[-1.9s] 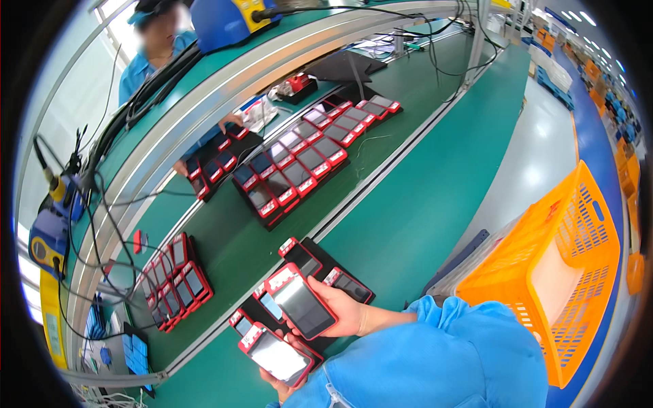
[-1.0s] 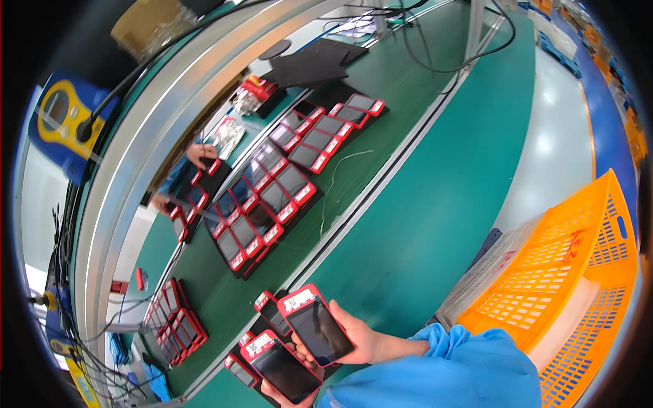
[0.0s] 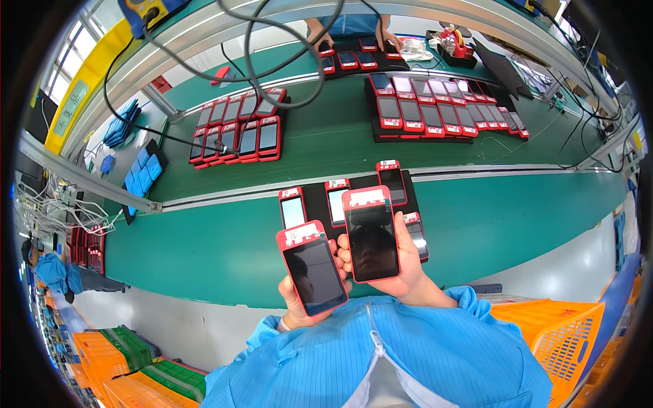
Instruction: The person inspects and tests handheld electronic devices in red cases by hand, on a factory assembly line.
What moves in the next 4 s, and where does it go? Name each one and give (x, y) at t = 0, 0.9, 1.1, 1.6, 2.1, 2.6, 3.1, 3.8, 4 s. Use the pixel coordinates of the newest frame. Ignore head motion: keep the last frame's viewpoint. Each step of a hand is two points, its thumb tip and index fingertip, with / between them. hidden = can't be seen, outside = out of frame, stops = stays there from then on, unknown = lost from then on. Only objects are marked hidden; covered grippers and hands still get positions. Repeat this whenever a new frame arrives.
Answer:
red handheld device with white label: (312, 268) (321, 270) (322, 271) (339, 286) (336, 284) (334, 284) (336, 280) stops
red handheld device with white label: (370, 234) (380, 238) (380, 239) (397, 259) (394, 257) (393, 256) (397, 249) (394, 243) (392, 243)
left hand: (282, 278)/(332, 246) (289, 280)/(344, 250) (290, 280)/(346, 252) (313, 288)/(368, 271) (309, 291)/(361, 267) (306, 293)/(360, 266) (309, 287)/(368, 260) (311, 280)/(365, 254) (308, 283)/(365, 254)
right hand: (405, 209)/(346, 231) (413, 210)/(352, 233) (414, 211)/(353, 235) (428, 233)/(369, 262) (425, 231)/(368, 258) (424, 231)/(367, 259) (430, 226)/(370, 256) (427, 214)/(374, 250) (428, 214)/(371, 249)

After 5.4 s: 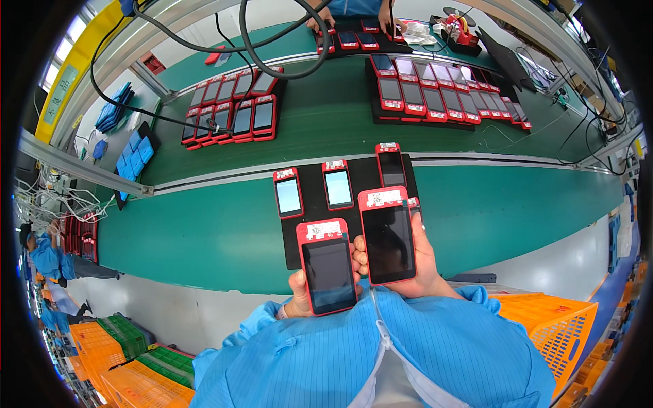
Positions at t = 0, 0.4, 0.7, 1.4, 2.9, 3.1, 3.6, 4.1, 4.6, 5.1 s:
red handheld device with white label: (328, 266) (328, 265) (329, 264) (329, 261) (310, 249) (290, 249) (289, 249) (293, 245) stops
red handheld device with white label: (388, 236) (387, 234) (388, 233) (387, 231) (368, 226) (374, 230) (366, 228) (368, 223) stops
left hand: (298, 274)/(354, 246) (299, 272)/(354, 244) (299, 270)/(354, 243) (298, 266)/(353, 243) (297, 249)/(317, 237) (281, 246)/(293, 243) (301, 261)/(272, 249) (306, 258)/(278, 247) stops
right hand: (419, 210)/(361, 236) (418, 210)/(361, 236) (419, 209)/(362, 238) (417, 208)/(360, 232) (391, 206)/(355, 218) (384, 214)/(367, 223) (361, 242)/(380, 211) (363, 237)/(386, 211) (365, 235)/(376, 217) (365, 235)/(377, 222)

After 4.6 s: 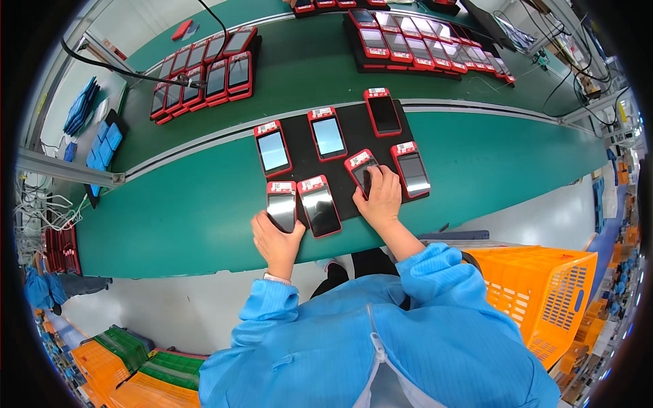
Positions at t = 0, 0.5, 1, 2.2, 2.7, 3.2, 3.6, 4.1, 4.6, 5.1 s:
red handheld device with white label: (318, 206) (318, 206) (318, 206) (318, 206) (318, 206) (318, 203) (330, 201) stops
left hand: (295, 222)/(266, 212) (295, 222)/(266, 212) (293, 220)/(265, 212) (293, 221)/(264, 214) (296, 220)/(264, 215) (339, 225)/(309, 201) (344, 214)/(309, 203) stops
right hand: (361, 190)/(372, 168) (361, 190)/(373, 173) (361, 190)/(373, 175) (360, 190)/(373, 176) (361, 196)/(375, 173) (398, 180)/(416, 158) (398, 183)/(417, 157) (398, 179)/(414, 155) (399, 179)/(410, 160) (400, 178)/(412, 161)

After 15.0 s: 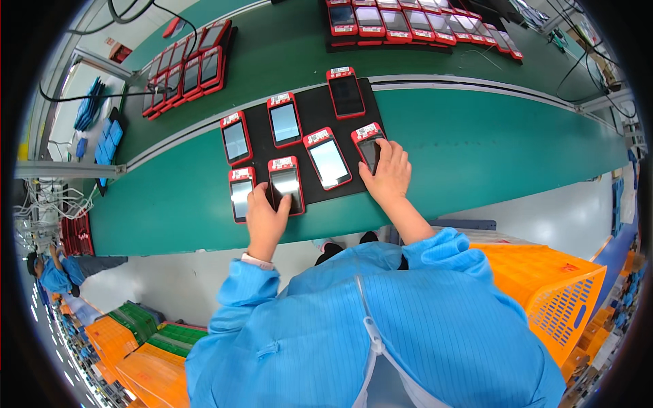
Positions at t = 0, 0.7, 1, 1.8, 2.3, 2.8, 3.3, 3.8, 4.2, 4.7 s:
red handheld device with white label: (286, 186) (299, 200) (308, 195) (311, 196) (311, 199) (312, 197) (311, 197) (311, 196) (312, 196) (294, 194)
left hand: (288, 197)/(266, 184) (282, 203)/(311, 186) (290, 205)/(311, 173) (293, 194)/(309, 174) (293, 199)/(310, 178) (290, 204)/(310, 175) (289, 203)/(310, 175) (290, 202)/(310, 174) (290, 202)/(310, 175) (277, 194)/(305, 172)
right hand: (366, 164)/(382, 141) (366, 170)/(380, 140) (368, 168)/(388, 138) (370, 167)/(387, 138) (368, 171)/(386, 143) (371, 167)/(388, 139) (370, 167)/(387, 139) (371, 167)/(388, 138) (371, 168)/(389, 139) (371, 143)/(391, 125)

